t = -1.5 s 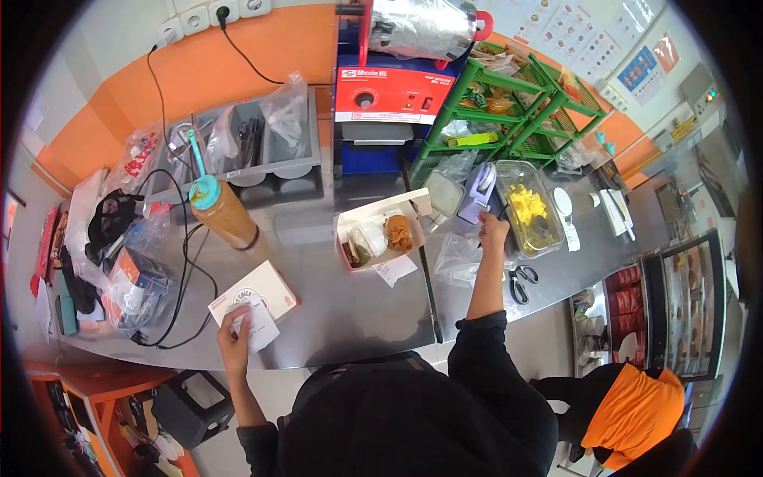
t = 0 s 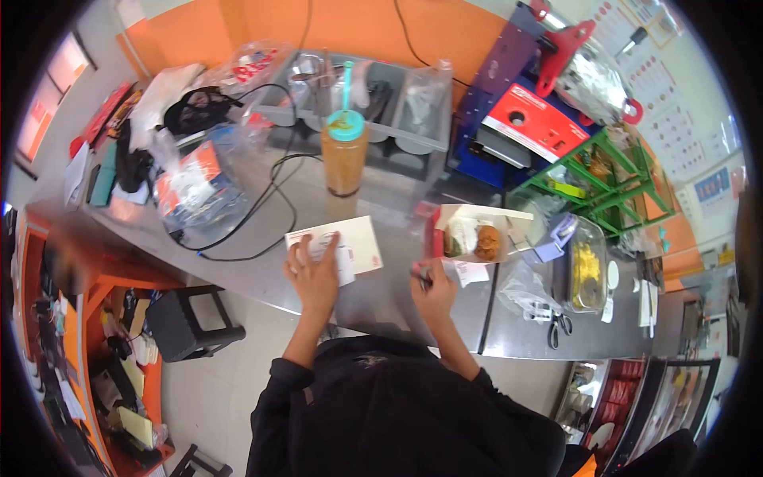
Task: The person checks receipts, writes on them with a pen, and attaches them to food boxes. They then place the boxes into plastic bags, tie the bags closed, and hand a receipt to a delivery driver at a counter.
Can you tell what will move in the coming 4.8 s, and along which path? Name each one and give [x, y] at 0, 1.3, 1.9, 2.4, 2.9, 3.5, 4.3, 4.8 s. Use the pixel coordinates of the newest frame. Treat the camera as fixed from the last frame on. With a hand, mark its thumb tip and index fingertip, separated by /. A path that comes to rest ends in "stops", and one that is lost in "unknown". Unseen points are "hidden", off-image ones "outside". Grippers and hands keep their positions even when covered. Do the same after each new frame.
black pen: [421, 279] [130, 461] hidden hidden hidden hidden hidden hidden
left hand: [328, 256]/[331, 235] [127, 460]/[128, 456] unknown
right hand: [417, 267]/[423, 270] [102, 427]/[103, 424] [65, 415]/[65, 414] unknown

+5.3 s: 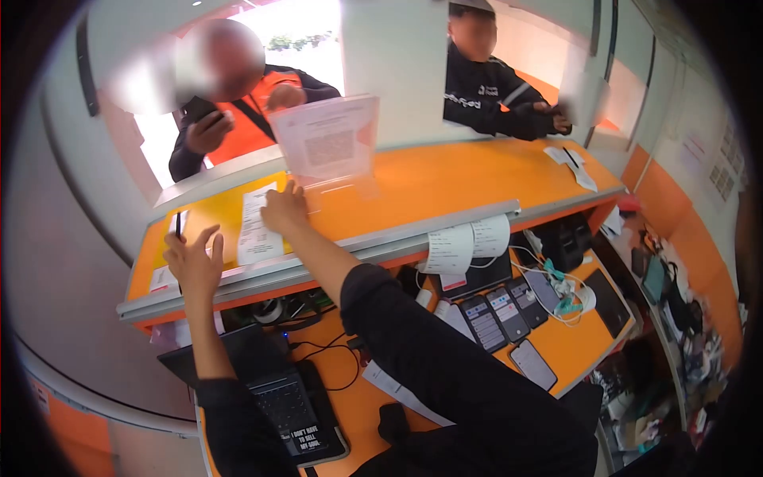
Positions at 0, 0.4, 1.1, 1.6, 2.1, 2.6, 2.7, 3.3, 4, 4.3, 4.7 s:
black pen: [179, 228] [209, 218] [208, 207] [149, 262] [209, 437] [259, 448] [260, 453] outside hidden hidden hidden
long printed receipt: [260, 224] [260, 226] [244, 190] [239, 157] [239, 157] hidden hidden hidden hidden hidden hidden
printed receipt: [490, 236] [490, 236] [496, 250] [273, 229] [258, 202] [256, 203] [252, 205] hidden hidden hidden hidden
left hand: [218, 243]/[211, 234] [247, 235]/[239, 228] [241, 228]/[233, 221] [201, 260]/[189, 249] [245, 420]/[230, 410] [299, 439]/[283, 429] [300, 443]/[285, 431] outside/[654, 471] unknown
right hand: [265, 210]/[272, 198] [272, 203]/[271, 190] [509, 241]/[508, 245] [280, 200]/[268, 204] [262, 196]/[278, 187] [269, 193]/[275, 166] [262, 199]/[263, 182] [635, 476]/[641, 465] unknown

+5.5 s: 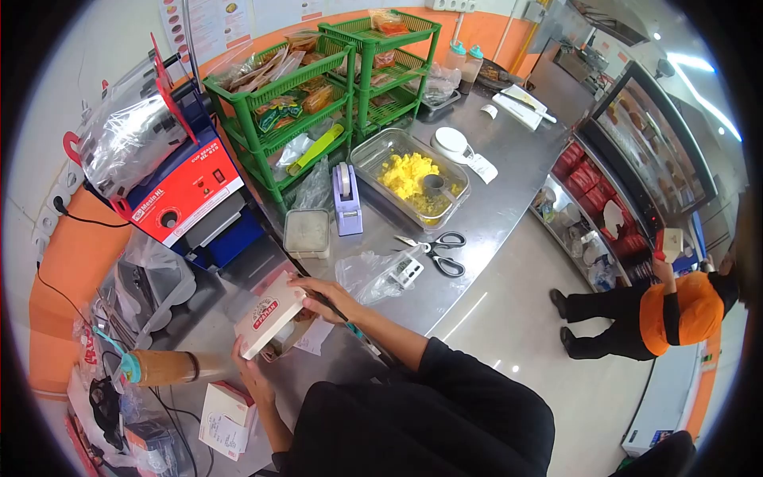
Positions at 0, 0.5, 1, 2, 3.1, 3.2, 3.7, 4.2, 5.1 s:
black pen: [330, 306] [336, 320] [338, 345] [344, 352] [309, 338] [308, 341] [314, 339] [310, 337] [312, 333]
red and white fried chicken box: [274, 317] [273, 314] [276, 316] [275, 330] [275, 340] [275, 340] [275, 341] [274, 342] hidden
small white order receipt: [315, 336] [315, 336] [315, 336] [296, 368] [269, 343] [269, 343] [269, 345] [269, 346] hidden
left hand: [251, 353]/[233, 336] [269, 355]/[258, 348] [288, 342]/[263, 331] [288, 358]/[266, 353] [293, 367]/[265, 342] stops
right hand: [303, 305]/[293, 281] [319, 319]/[303, 311] [323, 333]/[320, 323] [306, 352]/[319, 342] [283, 344]/[284, 339] [283, 343]/[284, 340] stops

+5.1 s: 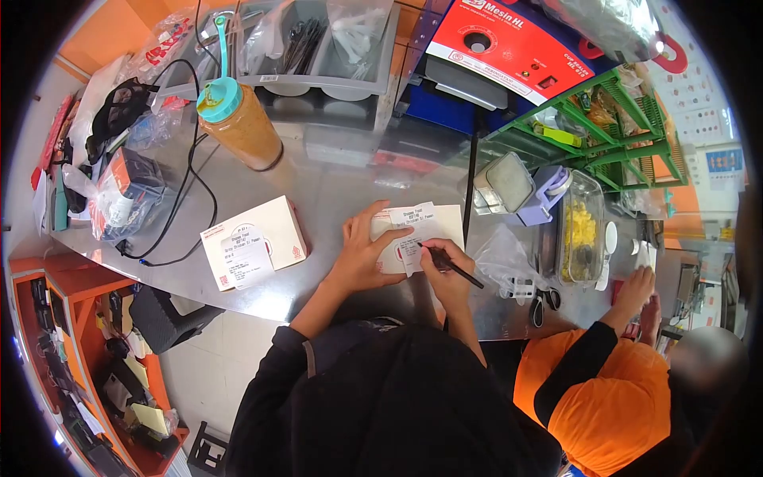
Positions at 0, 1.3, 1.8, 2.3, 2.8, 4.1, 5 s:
black pen: [455, 268] [457, 272] [464, 274] [454, 274] [542, 252] [551, 242] [551, 242]
red and white fried chicken box: hidden [419, 239] [419, 240] [430, 246] [448, 252] [436, 243] [442, 243]
small white order receipt: hidden [413, 236] [416, 237] [415, 238] [419, 235] [410, 219] [410, 219]
right hand: [424, 251]/[427, 244] [424, 255]/[427, 250] [445, 241]/[446, 232] [435, 246]/[456, 226] [543, 242]/[546, 235] [479, 254]/[475, 257] [435, 266]/[440, 271]

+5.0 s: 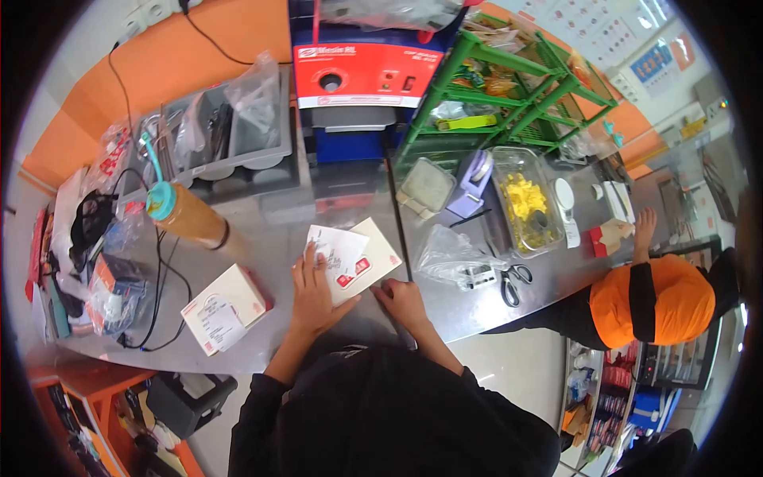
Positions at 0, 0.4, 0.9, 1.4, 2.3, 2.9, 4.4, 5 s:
red and white fried chicken box: [359, 261] [350, 262] [348, 263] [348, 263] [347, 272] stops
small white order receipt: [336, 250] [368, 291] [360, 276] [359, 275] hidden hidden [362, 274] [362, 274]
clear plastic bag: hidden hidden hidden hidden hidden [80, 233] [162, 397] [172, 309]
clear plastic bag: hidden hidden hidden hidden hidden hidden [58, 250] [63, 358]
left hand: [357, 298]/[320, 255] [348, 304]/[362, 285] [354, 296]/[353, 277] [349, 290]/[353, 268] [140, 389]/[132, 374] [61, 327]/[60, 326] [42, 259]/[45, 265] [47, 335]/[52, 337]
right hand: [381, 284]/[389, 288] [475, 187]/[478, 194] [469, 205]/[469, 207] [381, 236]/[383, 238] [123, 348]/[130, 339] [69, 271]/[68, 264] [49, 333]/[52, 331] [70, 362]/[54, 326]

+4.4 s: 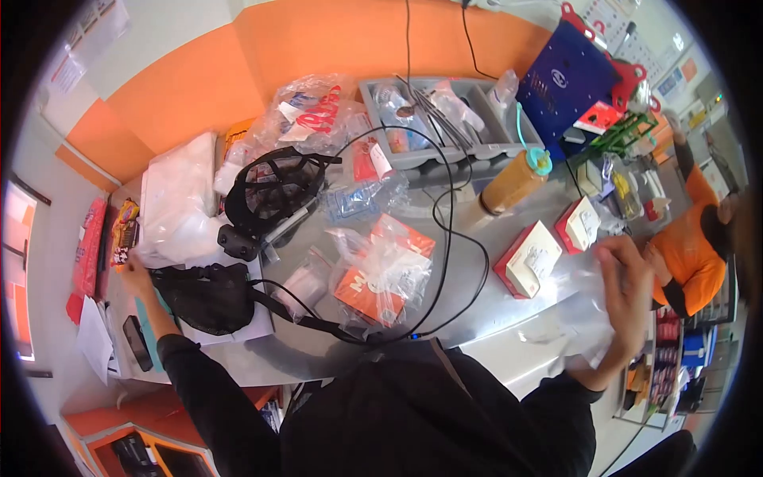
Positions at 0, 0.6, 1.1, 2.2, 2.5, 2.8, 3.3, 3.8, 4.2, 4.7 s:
clear plastic bag: [578, 312] [461, 275] stops
clear plastic bag: [165, 238] [403, 378] [516, 317] [460, 415] [593, 357] [621, 336] [643, 308] [648, 303] [655, 297] [647, 291]
left hand: [132, 250]/[134, 261] [361, 351]/[357, 352] [497, 326]/[490, 347] [395, 452]/[383, 435] [552, 373]/[547, 371] [618, 346]/[611, 346] [648, 302]/[641, 304] [652, 290]/[648, 291] [655, 292]/[652, 292] [648, 283]/[645, 284]
right hand: [602, 251]/[600, 248] [456, 362]/[458, 300] [536, 295]/[527, 305] [544, 395]/[516, 398] [598, 371]/[593, 374] [621, 358]/[617, 358] [649, 311]/[645, 313] [655, 299]/[653, 303] [658, 294]/[657, 298] [647, 291]/[646, 292]

